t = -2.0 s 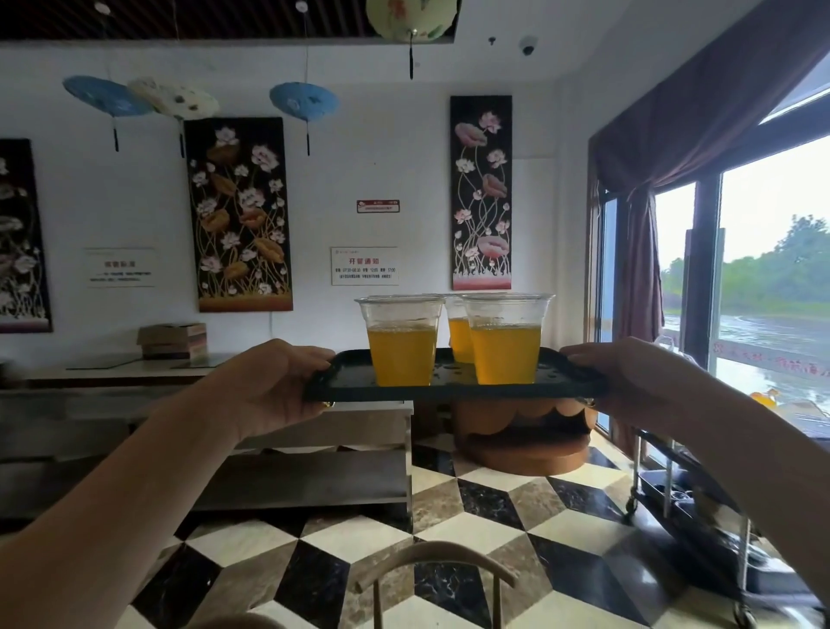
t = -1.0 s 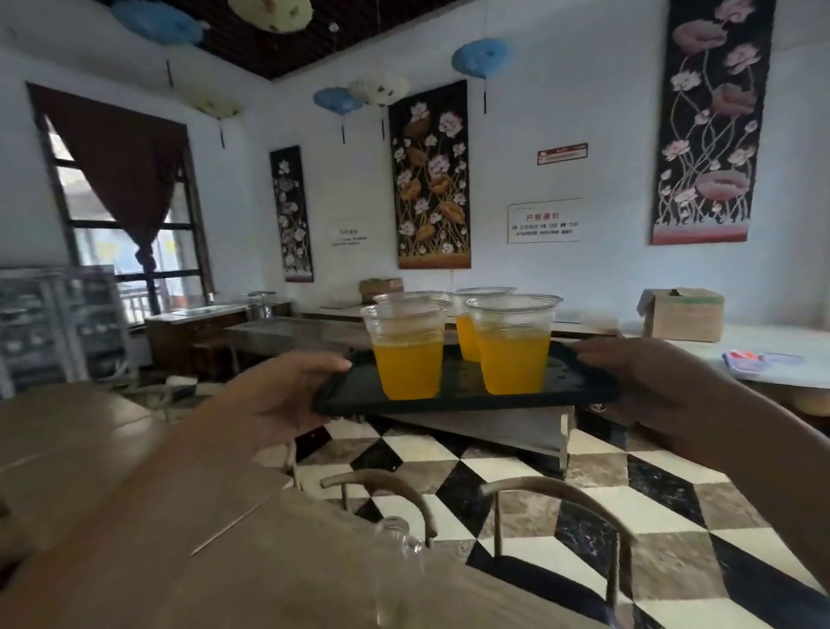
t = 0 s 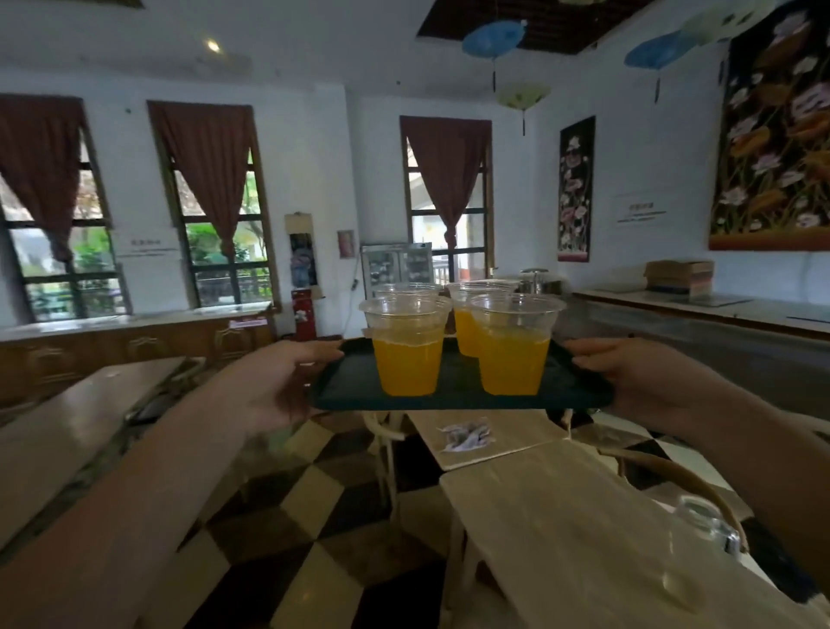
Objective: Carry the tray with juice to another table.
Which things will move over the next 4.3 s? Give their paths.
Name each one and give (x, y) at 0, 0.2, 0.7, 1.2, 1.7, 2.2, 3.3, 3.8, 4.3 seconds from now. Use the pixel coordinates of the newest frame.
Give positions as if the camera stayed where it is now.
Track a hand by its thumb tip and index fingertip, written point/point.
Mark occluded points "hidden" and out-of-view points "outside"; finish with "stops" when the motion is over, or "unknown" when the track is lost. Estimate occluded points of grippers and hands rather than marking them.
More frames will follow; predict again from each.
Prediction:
dark green tray with four cups of juice: (460, 377) (389, 400) (254, 419) (273, 381) (314, 336) (304, 313) (315, 290) (318, 287) (308, 279)
left hand: (339, 358)/(351, 355) (254, 391)/(273, 378) (104, 429)/(135, 407) (170, 392)/(185, 375) (249, 340)/(252, 335) (251, 318)/(256, 309) (282, 291)/(286, 287) (290, 288)/(292, 284) (284, 279)/(289, 275)
right hand: (578, 367)/(553, 357) (503, 376)/(478, 364) (365, 387)/(351, 375) (359, 359)/(348, 351) (371, 317)/(361, 313) (349, 302)/(340, 297) (345, 284)/(339, 281) (344, 281)/(339, 279) (330, 277)/(327, 275)

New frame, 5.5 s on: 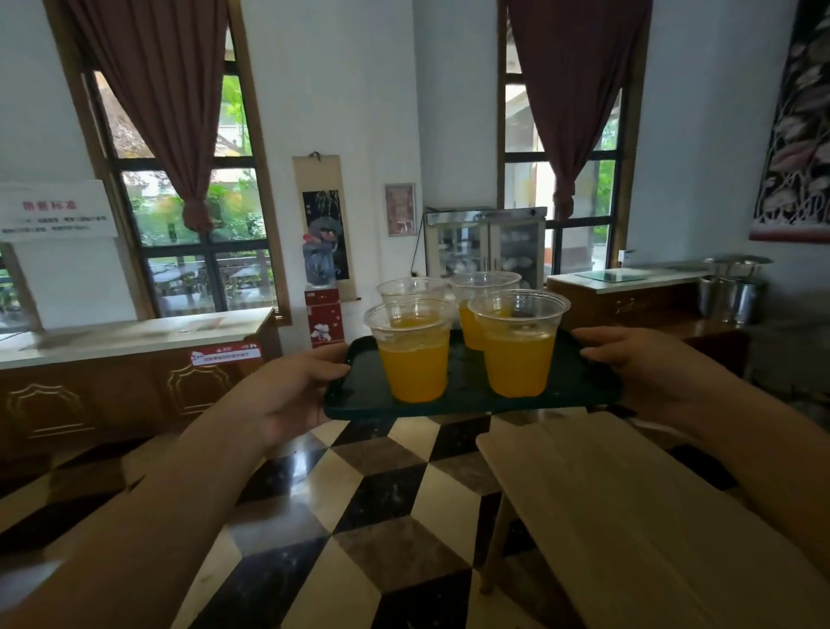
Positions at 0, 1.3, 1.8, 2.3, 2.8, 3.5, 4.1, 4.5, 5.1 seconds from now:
dark green tray with four cups of juice: (467, 374) (620, 292) (737, 297) (788, 300) (813, 321) (803, 362) (733, 442) (695, 485) (648, 558)
left hand: (345, 377)/(362, 350) (552, 277)/(567, 269) (657, 278)/(676, 268) (714, 275)/(737, 269) (737, 292)/(763, 291) (729, 327)/(752, 321) (662, 410)/(689, 401) (630, 453)/(656, 440) (591, 516)/(618, 502)
right hand: (583, 359)/(563, 340) (710, 294)/(699, 282) outside outside outside outside (821, 489)/outside (770, 544)/(783, 516) (707, 626)/(735, 621)

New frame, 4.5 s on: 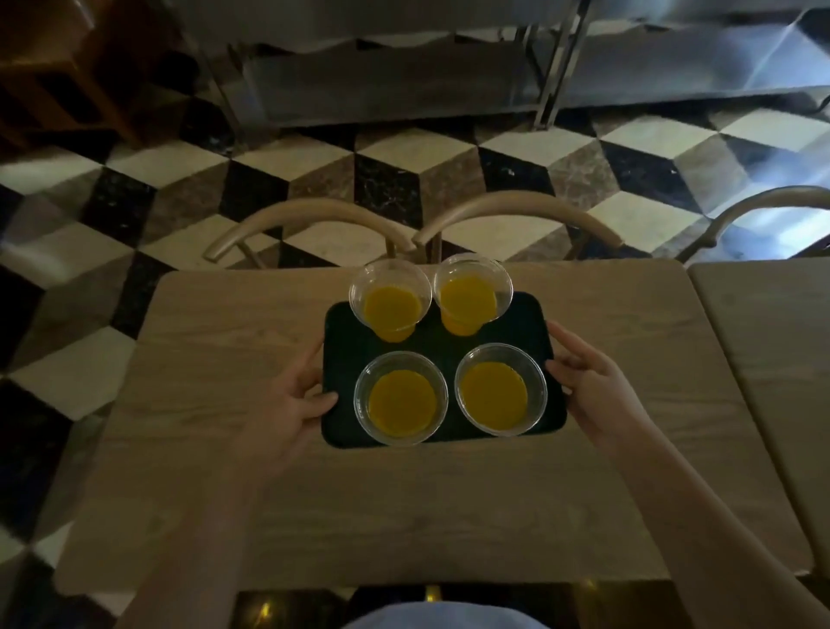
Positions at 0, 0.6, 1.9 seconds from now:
dark green tray with four cups of juice: (442, 370) (447, 465) (443, 395)
left hand: (335, 402)/(333, 337) (360, 494)/(357, 433) (368, 419)/(364, 377)
right hand: (550, 368)/(541, 326) (539, 472)/(532, 430) (522, 407)/(517, 374)

